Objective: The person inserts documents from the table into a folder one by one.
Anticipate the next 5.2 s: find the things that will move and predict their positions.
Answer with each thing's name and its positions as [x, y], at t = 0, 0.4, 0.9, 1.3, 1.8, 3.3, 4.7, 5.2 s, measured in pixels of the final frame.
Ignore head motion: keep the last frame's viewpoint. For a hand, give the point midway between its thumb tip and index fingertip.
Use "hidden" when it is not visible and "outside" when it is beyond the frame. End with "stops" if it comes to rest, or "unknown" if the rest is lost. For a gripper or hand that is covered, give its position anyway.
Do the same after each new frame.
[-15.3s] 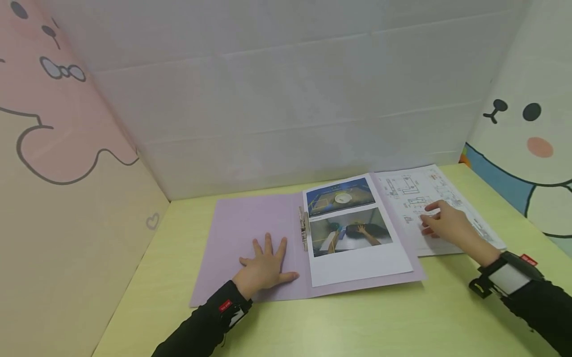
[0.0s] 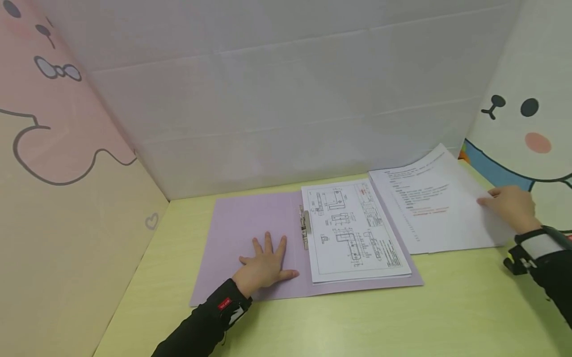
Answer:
sheet with black and red text: [441, 201] [443, 199] [442, 197] [439, 195] [434, 194] [384, 204] [363, 221] [356, 225]
right hand: [488, 199] [491, 196] [491, 195] [490, 195] [484, 197] [424, 205] [395, 216] [387, 219]

